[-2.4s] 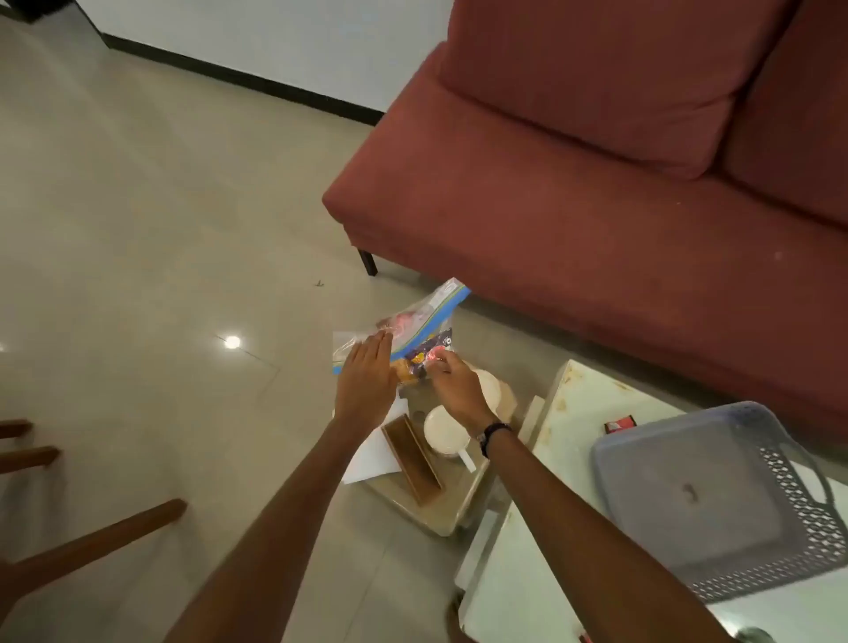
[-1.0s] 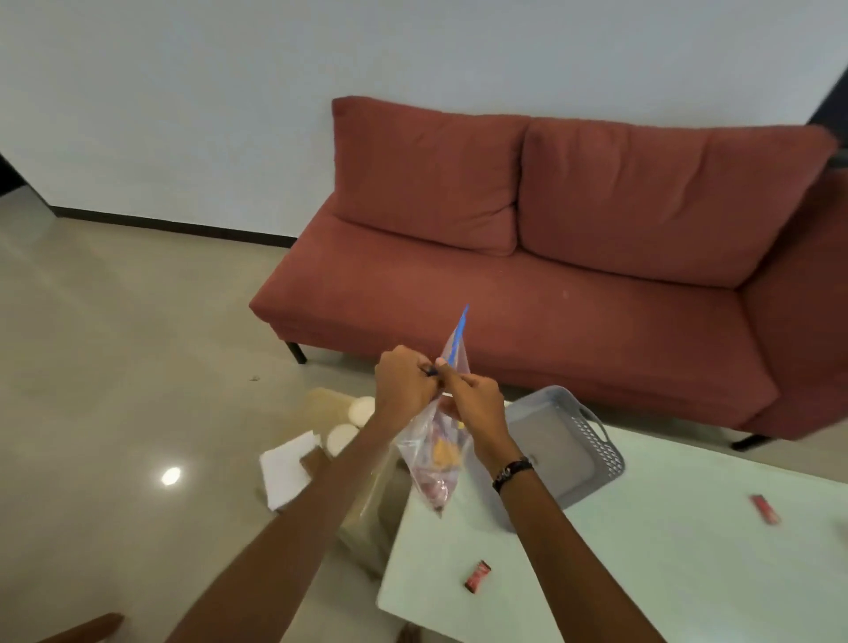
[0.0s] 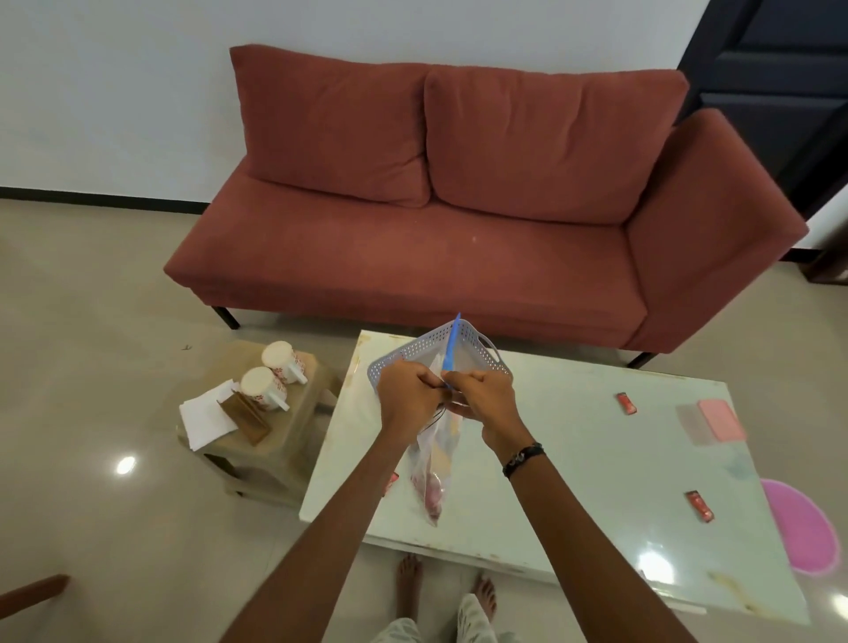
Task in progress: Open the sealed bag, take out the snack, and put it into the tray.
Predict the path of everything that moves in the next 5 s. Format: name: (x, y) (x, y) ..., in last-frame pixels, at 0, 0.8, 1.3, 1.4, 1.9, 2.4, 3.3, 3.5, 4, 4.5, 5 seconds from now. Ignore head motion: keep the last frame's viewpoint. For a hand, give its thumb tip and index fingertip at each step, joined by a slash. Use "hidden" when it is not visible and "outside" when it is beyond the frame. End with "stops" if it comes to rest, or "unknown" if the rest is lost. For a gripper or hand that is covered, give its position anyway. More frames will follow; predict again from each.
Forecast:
clear zip bag with blue seal: (437, 444) (426, 425) (417, 393) (416, 392) (405, 392) (401, 401) (399, 392) (396, 395) (392, 439) (402, 421) (403, 432)
left hand: (452, 385)/(441, 381) (429, 391)/(424, 391) (424, 398)/(418, 404) (416, 398)/(420, 417) (407, 397)/(413, 419) (400, 407)/(406, 429) (391, 402)/(393, 423) (392, 402)/(395, 427) (392, 404)/(389, 405) (405, 410)/(390, 410) (384, 403)/(375, 405)
right hand: (445, 373)/(442, 383) (433, 384)/(436, 388) (423, 413)/(427, 422) (420, 412)/(423, 420) (405, 405)/(401, 422) (405, 415)/(404, 432) (412, 413)/(410, 422) (401, 405)/(401, 421) (397, 421)/(406, 428) (408, 396)/(411, 400) (422, 406)/(427, 405)

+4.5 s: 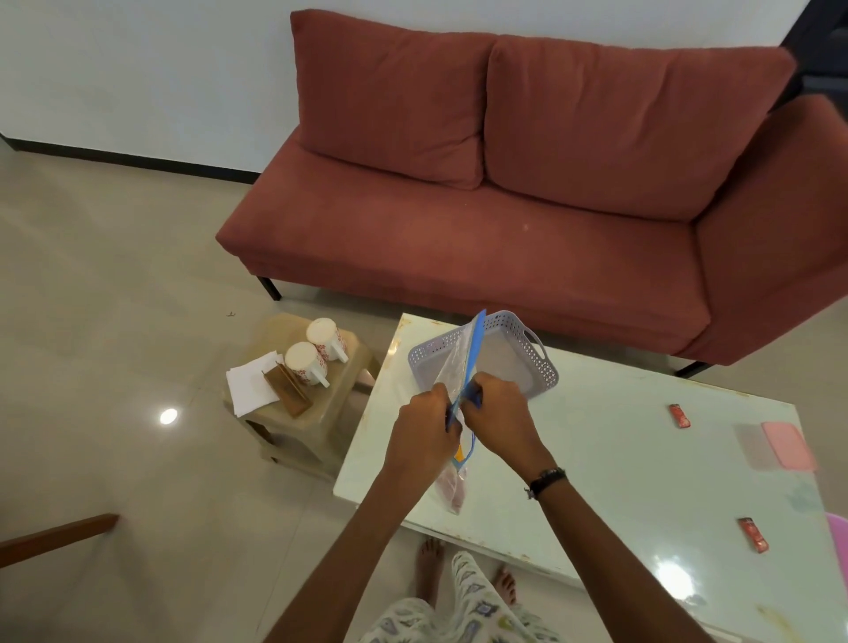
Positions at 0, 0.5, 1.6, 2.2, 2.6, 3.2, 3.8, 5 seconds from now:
clear zip bag with blue seal: (458, 418) (458, 429) (456, 441) (456, 465) (465, 472) (463, 440) (456, 361) (475, 340)
salted peanuts packet: hidden hidden (456, 428) (436, 429) (436, 443) (442, 411) (489, 278) (510, 334)
red and yellow snack packet: hidden hidden (447, 479) (429, 473) (436, 482) (438, 457) hidden (462, 357)
red and yellow snack packet: hidden hidden (431, 435) hidden hidden (422, 434) hidden (445, 338)
left hand: (463, 408)/(446, 405) (441, 398)/(432, 398) (417, 386)/(409, 391) (417, 383)/(415, 399) (419, 385)/(416, 393) (407, 369)/(409, 392) (401, 326)/(410, 344) (428, 330)/(441, 332)
right hand: (466, 393)/(468, 397) (479, 404)/(484, 404) (505, 388)/(509, 390) (466, 434)/(452, 431) (443, 430)/(436, 431) (443, 390)/(436, 389) (510, 249)/(514, 248) (523, 322)/(517, 325)

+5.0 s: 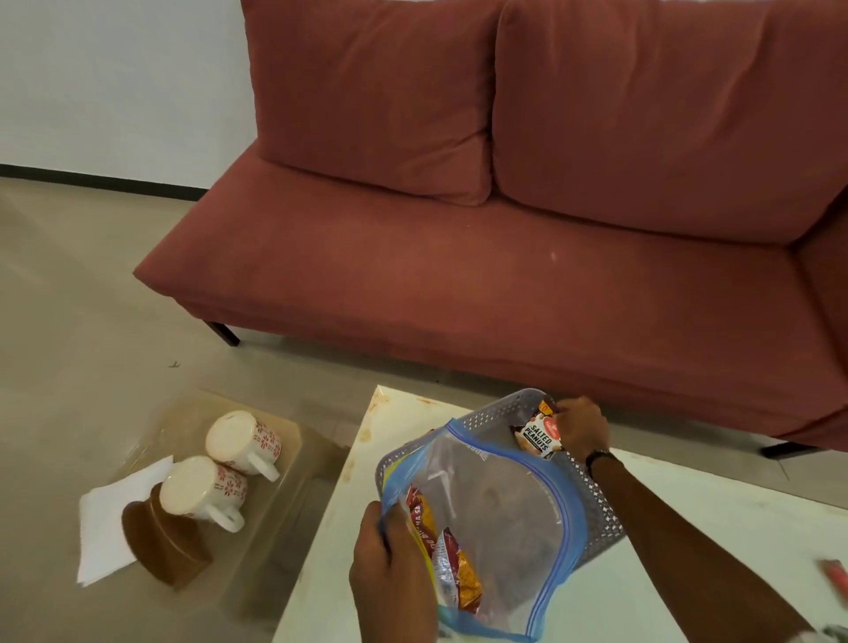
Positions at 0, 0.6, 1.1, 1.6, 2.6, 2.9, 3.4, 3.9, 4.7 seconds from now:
clear zip bag with blue seal: (488, 528) outside outside outside outside (524, 603) (537, 571) (575, 638) (599, 527)
red and yellow snack packet: (458, 573) outside hidden hidden (656, 447) (604, 491) (606, 503) stops
red and yellow snack packet: (421, 520) (433, 627) outside outside outside (474, 619) (484, 569) (490, 607) (627, 450)
left hand: (385, 496)/(412, 510) (384, 636)/outside outside outside (383, 611)/(419, 634) (405, 552)/(435, 581) (429, 536)/(440, 523) (467, 585)/(492, 601) (500, 482)/(516, 502)
right hand: (564, 418)/(554, 421) outside outside outside (729, 447)/(735, 463) (644, 496)/(643, 505) (671, 467)/(674, 454) (480, 599)/(505, 609) (771, 444)/(786, 434)

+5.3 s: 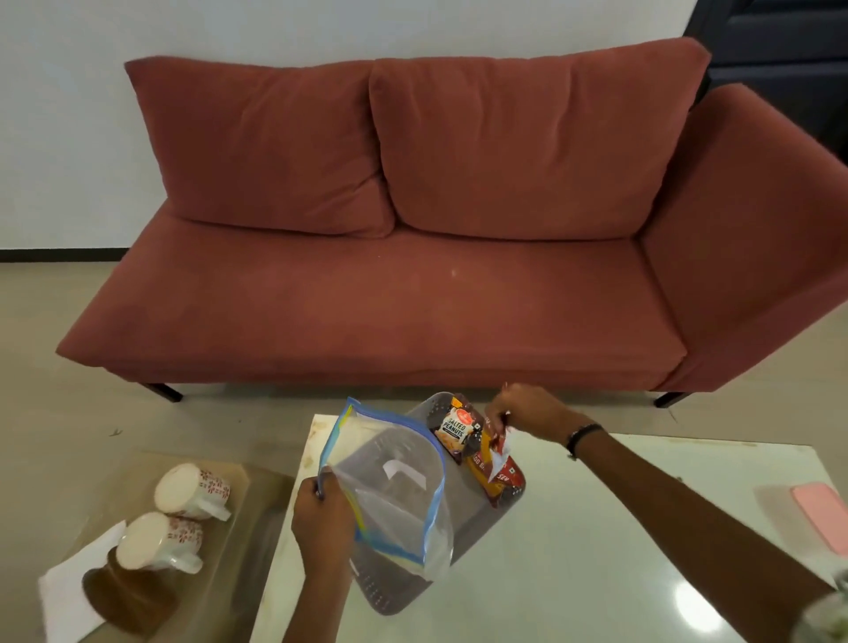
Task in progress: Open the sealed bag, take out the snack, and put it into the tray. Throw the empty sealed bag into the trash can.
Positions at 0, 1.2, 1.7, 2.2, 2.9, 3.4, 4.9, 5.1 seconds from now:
clear zip bag with blue seal: (391, 488) (294, 550) outside outside outside outside outside outside
red and yellow snack packet: (490, 451) (452, 459) stops
left hand: (319, 466)/(338, 479) (260, 479)/(289, 497) (279, 582)/(286, 569) (252, 620)/(270, 592) outside outside/(551, 617) outside outside
right hand: (503, 413)/(502, 432) (415, 538)/(399, 526) (398, 488)/(388, 484) (433, 539)/(415, 532) outside (781, 617)/(715, 609) outside outside

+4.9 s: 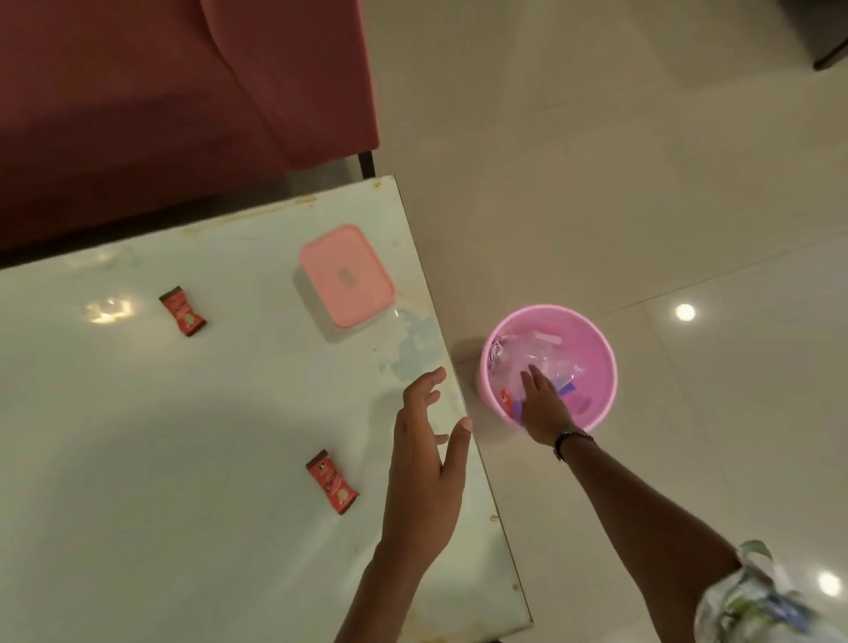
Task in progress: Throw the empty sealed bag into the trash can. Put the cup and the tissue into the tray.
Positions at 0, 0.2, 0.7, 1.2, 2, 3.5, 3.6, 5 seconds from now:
clear zip bag with blue seal: (537, 369) (476, 437) (476, 437) (476, 437) hidden hidden hidden hidden
left hand: (463, 417)/(447, 371) (459, 423)/(448, 376) (291, 457)/(263, 397) unknown
right hand: (522, 405)/(524, 375) (519, 423)/(509, 402) (449, 331)/(447, 332) outside outside outside outside outside

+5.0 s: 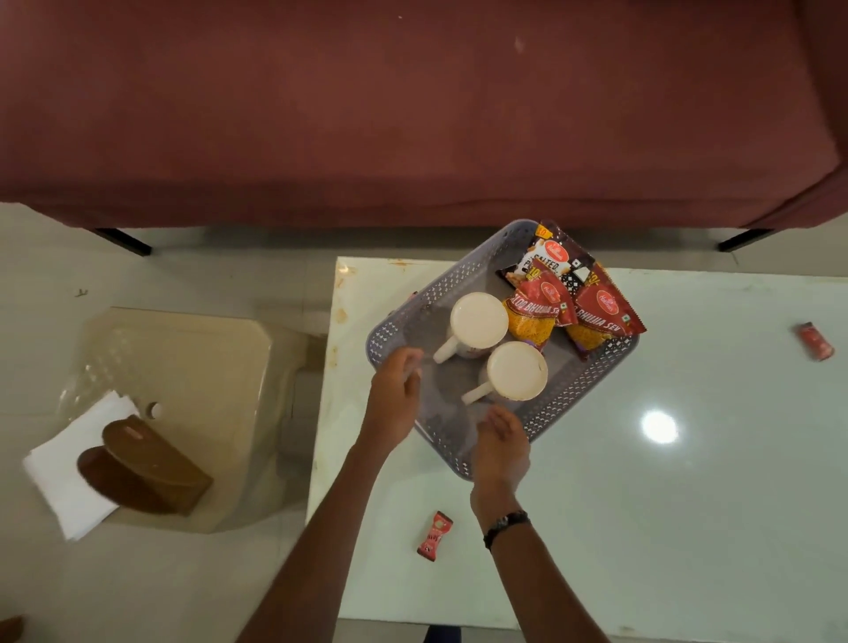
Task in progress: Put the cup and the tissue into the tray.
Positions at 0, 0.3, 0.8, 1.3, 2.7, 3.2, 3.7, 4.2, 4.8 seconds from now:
brown wooden tissue holder: (143, 468) (143, 468) (130, 458) (149, 440) (411, 382) stops
stack of white tissues: (69, 467) (69, 467) (69, 467) (69, 467) (69, 467) (69, 467) (76, 458) (115, 454) (345, 442)
left hand: (415, 370)/(422, 353) (295, 422)/(304, 406) (120, 497)/(79, 488) (134, 478)/(103, 452) (401, 412)/(389, 389) (128, 476)/(121, 452) (113, 474)/(92, 446) (115, 462)/(86, 463) (326, 423)/(332, 406)
right hand: (482, 423)/(487, 405) (378, 412)/(368, 390) (117, 489)/(125, 467) (137, 463)/(142, 444) (417, 398)/(419, 385) (179, 433)/(179, 428) (103, 462)/(130, 436) (141, 450)/(145, 440) (357, 426)/(359, 395)

